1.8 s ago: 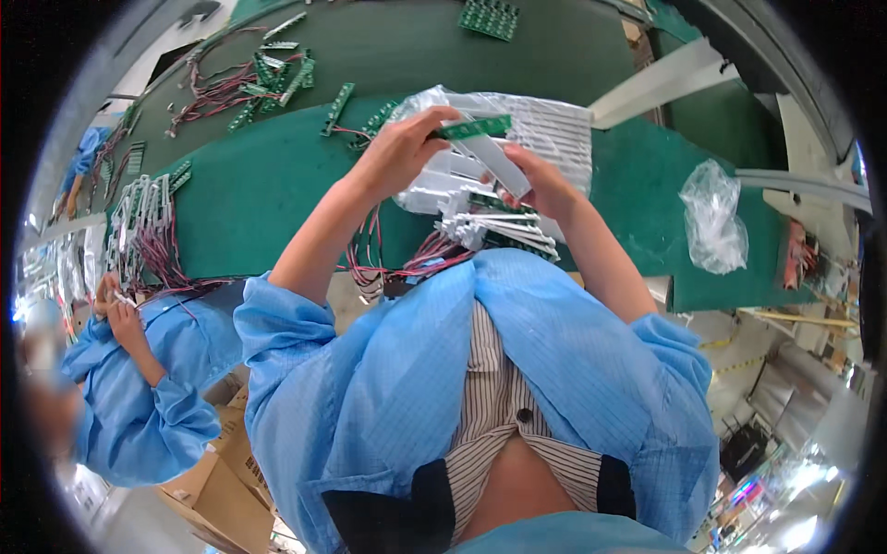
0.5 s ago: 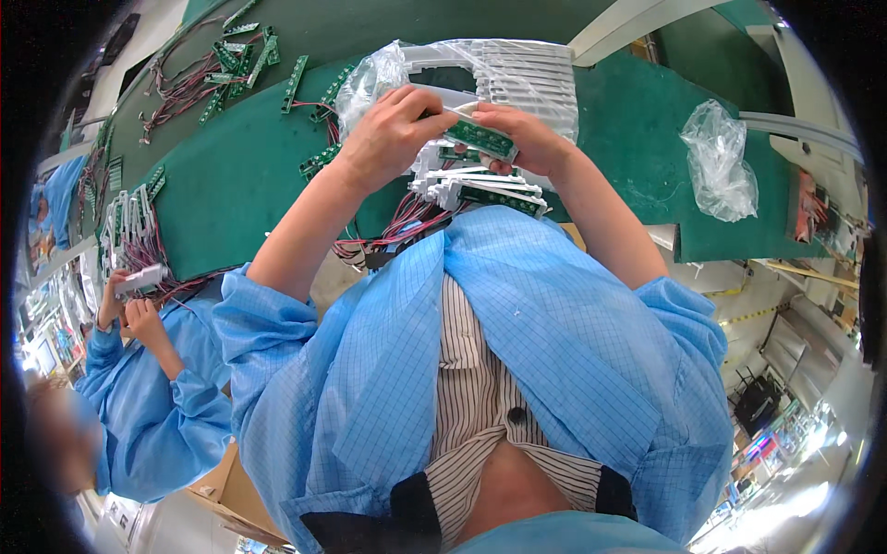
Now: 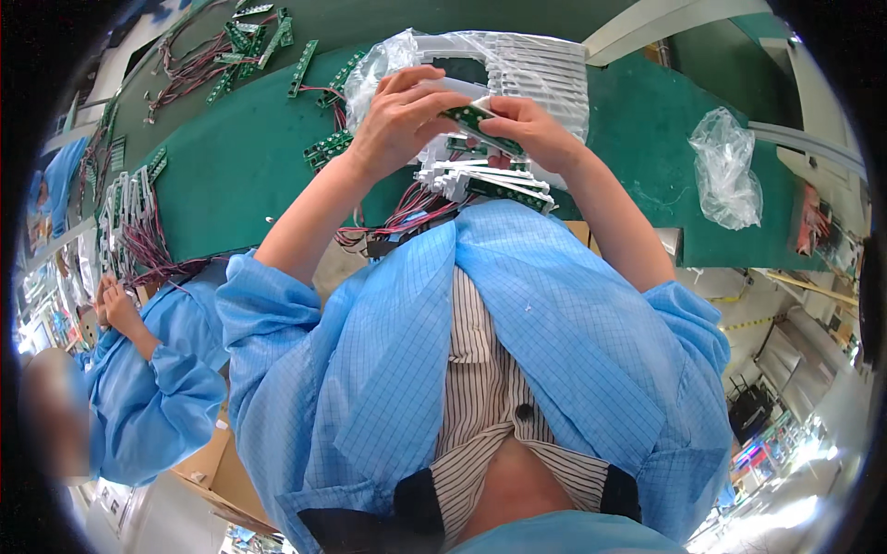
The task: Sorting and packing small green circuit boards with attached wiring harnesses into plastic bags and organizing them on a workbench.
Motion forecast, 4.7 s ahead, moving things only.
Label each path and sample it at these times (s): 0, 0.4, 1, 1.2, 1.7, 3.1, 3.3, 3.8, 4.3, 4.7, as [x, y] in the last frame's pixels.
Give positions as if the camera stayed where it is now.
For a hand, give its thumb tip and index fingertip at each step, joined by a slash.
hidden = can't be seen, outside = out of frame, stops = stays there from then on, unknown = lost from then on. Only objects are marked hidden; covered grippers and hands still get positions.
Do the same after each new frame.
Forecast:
green circuit board with wires: [482, 127] [455, 109] [451, 115] [453, 113] [516, 176] hidden hidden hidden hidden hidden
white plastic housing: [478, 111] [450, 101] [440, 105] [443, 105] [501, 172] hidden hidden hidden hidden hidden
green circuit board with wires: [302, 66] [302, 66] [302, 66] [302, 66] [302, 66] [450, 105] [455, 112] [487, 137] [487, 138] [463, 129]
white plastic housing: hidden hidden hidden hidden hidden [481, 123] [497, 118] [485, 126] [484, 126] [457, 116]
left hand: [451, 124]/[465, 100] [429, 109]/[424, 94] [437, 122]/[431, 106] [437, 119]/[433, 109] [272, 227]/[268, 243] [408, 111]/[416, 87] [420, 115]/[430, 93] [440, 132]/[461, 113] [444, 137]/[459, 117] [426, 122]/[417, 93]
right hand: [481, 125]/[468, 122] [478, 128]/[472, 124] [450, 122]/[464, 128] [455, 119]/[470, 123] [520, 174]/[524, 168] [481, 120]/[467, 109] [502, 98]/[478, 107] [475, 109]/[461, 114] [467, 117]/[452, 114] [471, 138]/[453, 118]

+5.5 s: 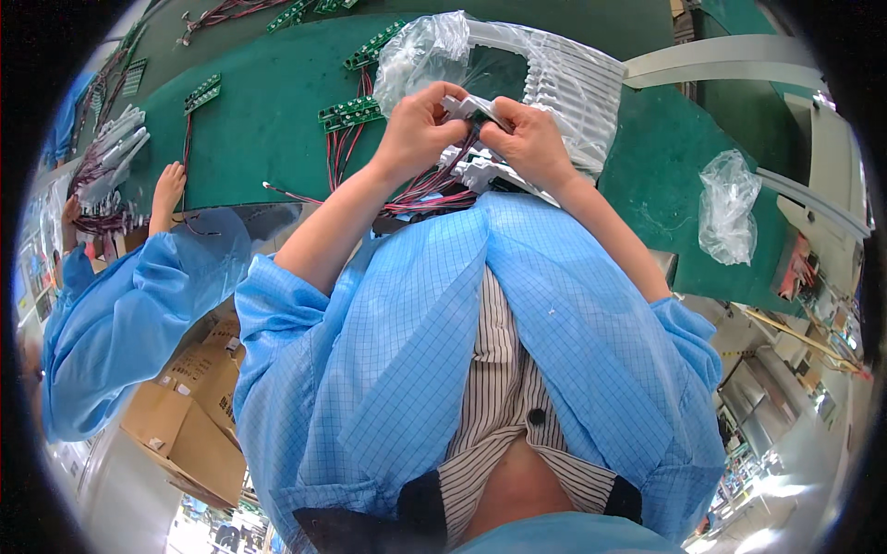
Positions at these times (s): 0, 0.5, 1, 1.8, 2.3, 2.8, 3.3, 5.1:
green circuit board with wires: [485, 122] [564, 125] [544, 181] hidden hidden hidden hidden hidden
white plastic housing: [480, 109] [546, 120] [524, 172] hidden hidden hidden hidden hidden
green circuit board with wires: [349, 109] [349, 109] [349, 109] [231, 38] [520, 125] [515, 124] [512, 133] [490, 106]
white plastic housing: hidden hidden hidden [497, 71] [518, 109] [511, 111] [512, 122] [473, 101]
left hand: [467, 125]/[470, 103] [449, 132]/[452, 145] [293, 175]/[282, 172] [251, 56]/[251, 50] [474, 107]/[493, 89] [464, 119]/[479, 98] [465, 131]/[481, 108] [460, 116]/[460, 116]
right hand: [488, 128]/[506, 133] [546, 102]/[555, 110] [516, 178]/[527, 163] [510, 86]/[512, 79] [515, 92]/[490, 94] [506, 96]/[483, 97] [501, 107]/[482, 107] [492, 112]/[512, 119]

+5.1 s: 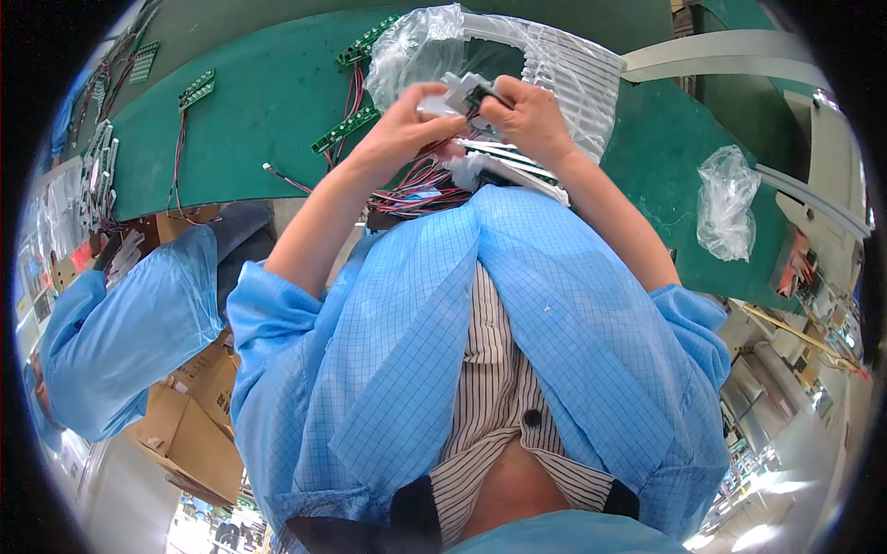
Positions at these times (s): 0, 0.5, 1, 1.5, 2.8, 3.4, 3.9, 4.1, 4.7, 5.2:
green circuit board with wires: [485, 100] [538, 196] [531, 196] [531, 196] hidden hidden hidden hidden hidden hidden
white plastic housing: [468, 94] [516, 185] [527, 184] [527, 184] hidden hidden hidden hidden hidden hidden
green circuit board with wires: [344, 129] [344, 129] [353, 131] [239, 74] [510, 118] [501, 119] [492, 116] [487, 112] [481, 123] [506, 113]
white plastic housing: hidden hidden hidden [455, 87] [508, 103] [502, 104] [495, 106] [485, 101] [476, 108] [485, 103]
left hand: [454, 110]/[455, 110] [214, 213]/[225, 227] [339, 143]/[324, 129] [262, 100]/[256, 84] [469, 112]/[487, 93] [459, 115]/[476, 94] [466, 125]/[479, 102] [464, 109]/[472, 71] [464, 122]/[471, 101] [448, 115]/[452, 103]
right hand: [487, 105]/[508, 113] [536, 192]/[539, 182] [504, 160]/[515, 156] [483, 87]/[485, 80] [524, 98]/[502, 99] [514, 97]/[492, 100] [501, 116]/[491, 113] [504, 131]/[499, 121] [482, 123]/[493, 128] [505, 108]/[504, 114]

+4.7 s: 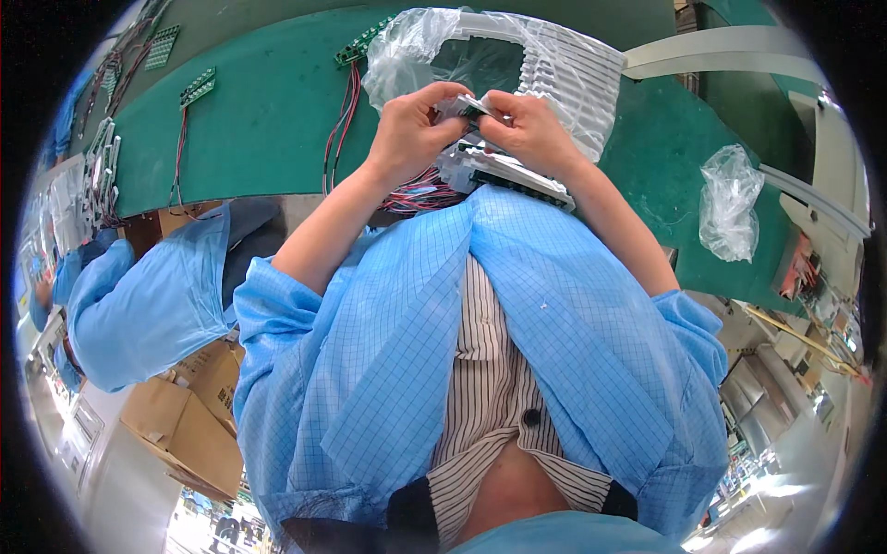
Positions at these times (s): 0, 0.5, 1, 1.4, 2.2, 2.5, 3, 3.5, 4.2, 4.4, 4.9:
green circuit board with wires: [478, 120] [503, 110] [542, 187] [535, 186] [535, 186] hidden hidden hidden hidden hidden hidden
white plastic housing: [474, 105] [483, 100] [520, 174] [537, 175] [537, 175] hidden hidden hidden hidden hidden hidden
green circuit board with wires: [363, 40] [363, 40] [363, 40] [370, 40] [374, 7] [484, 75] [512, 119] [508, 114] [506, 123] [504, 124] [490, 112]
white plastic housing: hidden hidden hidden [496, 34] [505, 52] [516, 113] [510, 103] [510, 102] [507, 114] [504, 111] [487, 97]
left hand: [461, 119]/[468, 98] [444, 112]/[448, 100] [224, 152]/[212, 168] [361, 62]/[350, 45] [339, 47]/[334, 32] [440, 84]/[447, 58] [466, 103]/[481, 84] [459, 106]/[472, 85] [460, 111]/[472, 91] [459, 108]/[475, 90] [449, 96]/[449, 62]
right hand: [479, 120]/[491, 125] [503, 105]/[502, 111] [514, 180]/[505, 150] [499, 53]/[502, 48] [508, 64]/[514, 61] [508, 97]/[491, 90] [516, 77]/[490, 74] [506, 86]/[476, 84] [494, 89]/[468, 92] [497, 93]/[474, 94] [488, 115]/[479, 106]

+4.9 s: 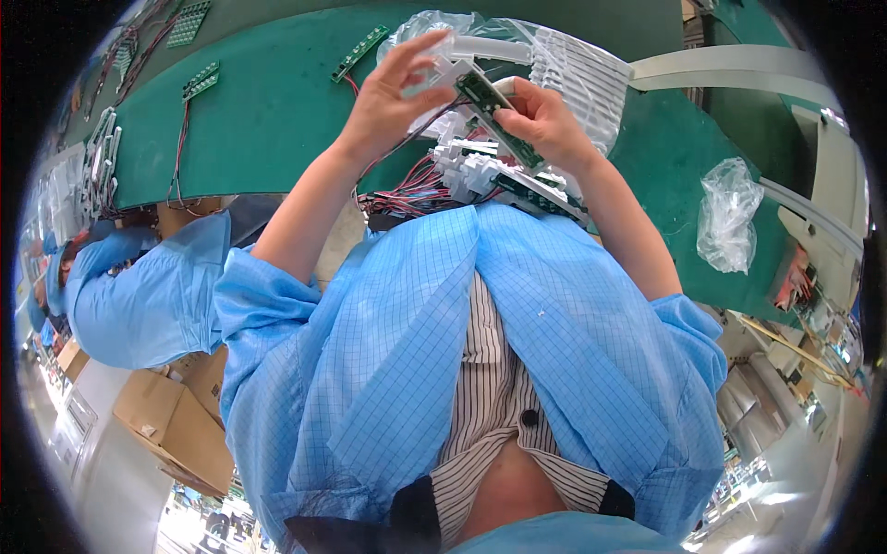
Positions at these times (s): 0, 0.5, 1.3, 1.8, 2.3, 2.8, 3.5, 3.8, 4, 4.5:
green circuit board with wires: [496, 116] [484, 113] [477, 103] [580, 123] [544, 210] hidden hidden hidden hidden hidden
white plastic housing: [493, 101] [471, 90] [466, 92] [565, 121] [540, 200] hidden hidden hidden hidden hidden
green circuit board with wires: [359, 53] [359, 53] [359, 53] [359, 53] [359, 53] [320, 56] [488, 89] [530, 113] [530, 122] [521, 116]
white plastic housing: hidden hidden hidden hidden hidden [475, 53] [508, 73] [524, 100] [523, 110] [513, 103]
left hand: [456, 98]/[457, 64] [455, 97]/[449, 84] [455, 103]/[447, 94] [344, 99]/[345, 122] [302, 89]/[295, 80] [333, 73]/[315, 69] [444, 79]/[457, 50] [478, 98]/[496, 80] [478, 105]/[497, 89] [466, 103]/[483, 85]
right hand: [494, 119]/[485, 110] [479, 107]/[490, 114] [477, 108]/[501, 112] [555, 101]/[557, 108] [526, 151]/[529, 142] [495, 73]/[497, 48] [529, 69]/[503, 76] [522, 80]/[495, 88] [519, 85]/[494, 95] [508, 78]/[486, 86]

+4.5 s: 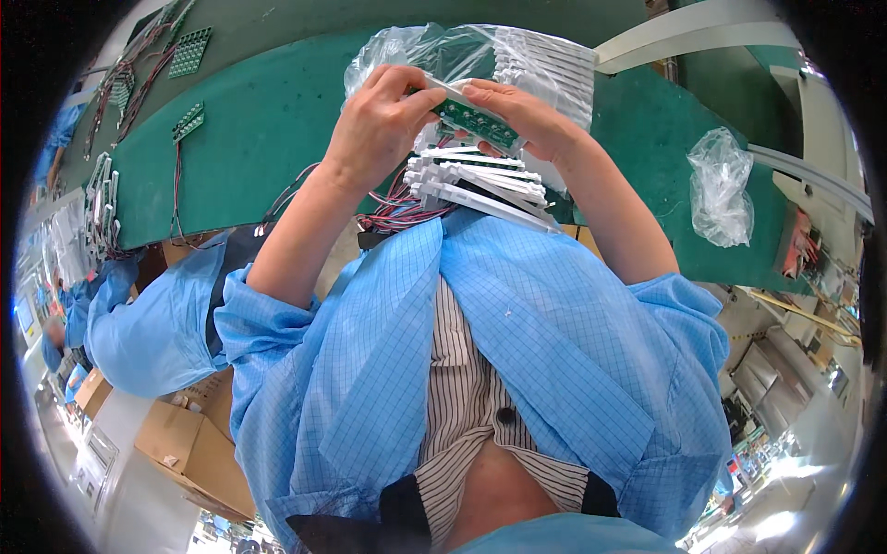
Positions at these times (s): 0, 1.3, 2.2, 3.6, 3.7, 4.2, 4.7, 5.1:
green circuit board with wires: [475, 122] [448, 130] [446, 109] hidden hidden hidden hidden hidden
white plastic housing: [477, 109] [440, 103] [440, 94] hidden hidden hidden hidden hidden
bunch of wired boards in white housings: [478, 184] [478, 184] [478, 184] [467, 192] [459, 188] [395, 186] [225, 264] [182, 398]
left hand: [432, 117]/[443, 98] [428, 113]/[424, 96] [429, 107]/[420, 104] [413, 272]/[425, 246] [410, 273]/[419, 252] [409, 290]/[411, 275] [134, 318]/[158, 345] [113, 440]/[131, 445]
right hand: [469, 87]/[451, 98] [456, 120]/[459, 119] [461, 103]/[472, 110] [523, 173]/[512, 179] [520, 168]/[510, 174] [473, 100]/[453, 110] [463, 99]/[448, 104] [460, 136]/[468, 127]

